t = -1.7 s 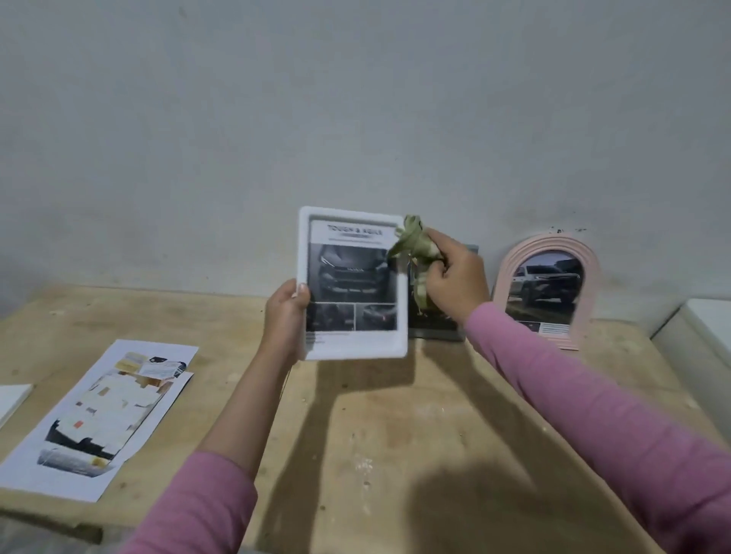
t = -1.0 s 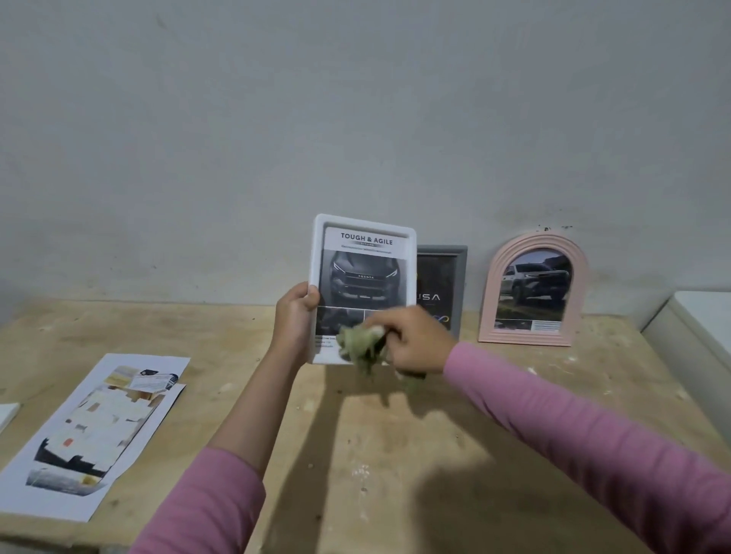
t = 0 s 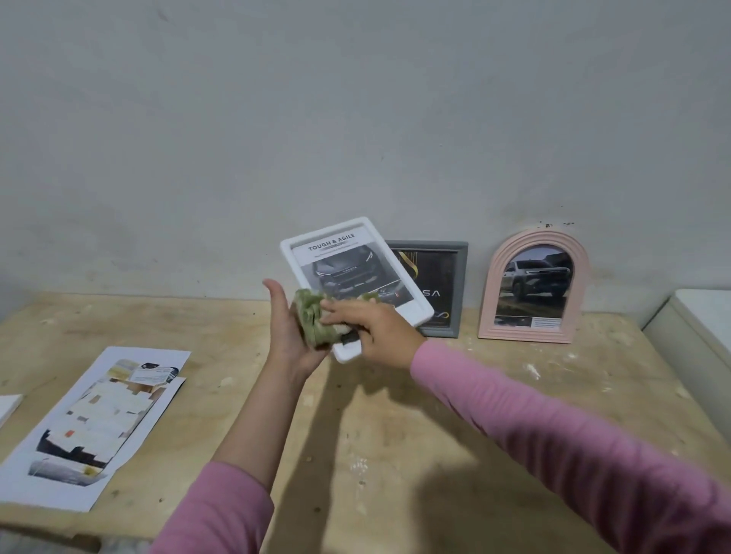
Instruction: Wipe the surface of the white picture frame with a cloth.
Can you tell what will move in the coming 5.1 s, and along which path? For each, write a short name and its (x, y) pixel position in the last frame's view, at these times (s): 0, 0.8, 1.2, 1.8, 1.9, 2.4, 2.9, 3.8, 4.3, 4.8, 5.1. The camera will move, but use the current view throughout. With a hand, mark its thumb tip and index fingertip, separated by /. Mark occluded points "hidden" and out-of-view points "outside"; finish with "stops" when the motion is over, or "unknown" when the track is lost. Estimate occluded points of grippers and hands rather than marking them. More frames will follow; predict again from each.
white picture frame: (355, 286) (380, 309) (358, 307) (365, 293) (358, 294) (374, 343) (382, 342) (353, 307) (305, 309) (207, 327) (173, 332)
green cloth: (316, 318) (364, 250) (346, 347) (346, 358) (363, 351) (388, 268) (372, 269) (401, 279) (401, 364) (324, 332) (283, 304)
left hand: (278, 276)/(341, 283) (331, 300)/(349, 302) (318, 310)/(329, 309) (318, 298)/(337, 296) (312, 305)/(330, 294) (335, 323)/(347, 335) (336, 322)/(352, 335) (317, 328)/(305, 324) (264, 311)/(279, 319) (158, 326)/(176, 331) (133, 330)/(143, 337)
right hand: (365, 332)/(323, 320) (397, 279)/(374, 244) (382, 354)/(337, 339) (365, 371)/(339, 367) (392, 369)/(359, 368) (423, 303)/(393, 265) (417, 303)/(379, 266) (430, 310)/(403, 276) (423, 356)/(405, 358) (308, 317)/(306, 314) (272, 290)/(263, 287)

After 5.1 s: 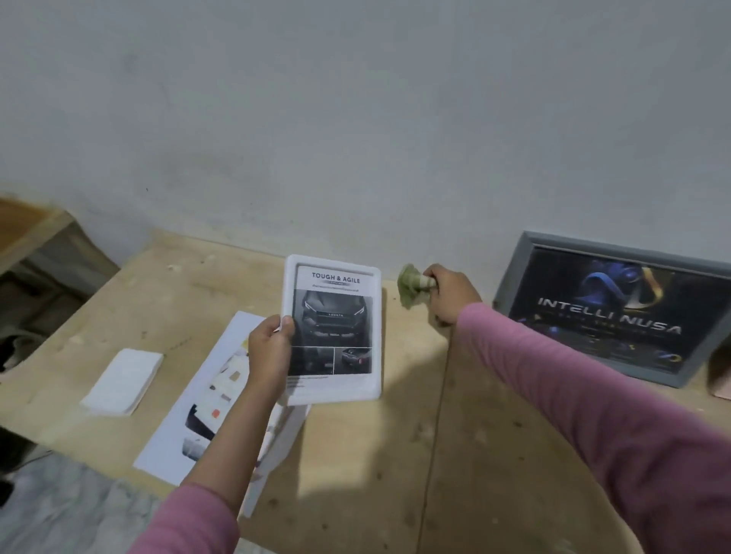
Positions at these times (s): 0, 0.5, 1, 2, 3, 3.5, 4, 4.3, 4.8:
white picture frame: (331, 330) (331, 311) (486, 315) outside outside outside outside outside outside
green cloth: (413, 286) (417, 301) (385, 293) stops
left hand: (287, 320)/(301, 333) (289, 314)/(279, 313) (428, 280)/(470, 302) outside outside outside outside outside outside
right hand: (438, 287)/(424, 281) (399, 304)/(394, 309) (554, 306)/(511, 308) outside outside outside outside outside outside

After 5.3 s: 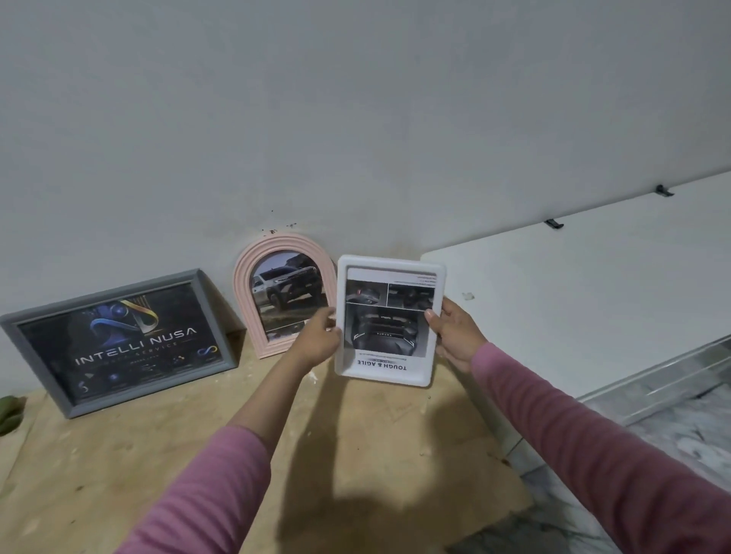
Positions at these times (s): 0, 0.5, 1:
white picture frame: (388, 321) (399, 307) (392, 321)
left hand: (337, 330)/(340, 312) (352, 319)/(366, 305) (347, 337)/(359, 323)
right hand: (424, 313)/(417, 301) (430, 309)/(426, 299) (419, 324)/(419, 328)

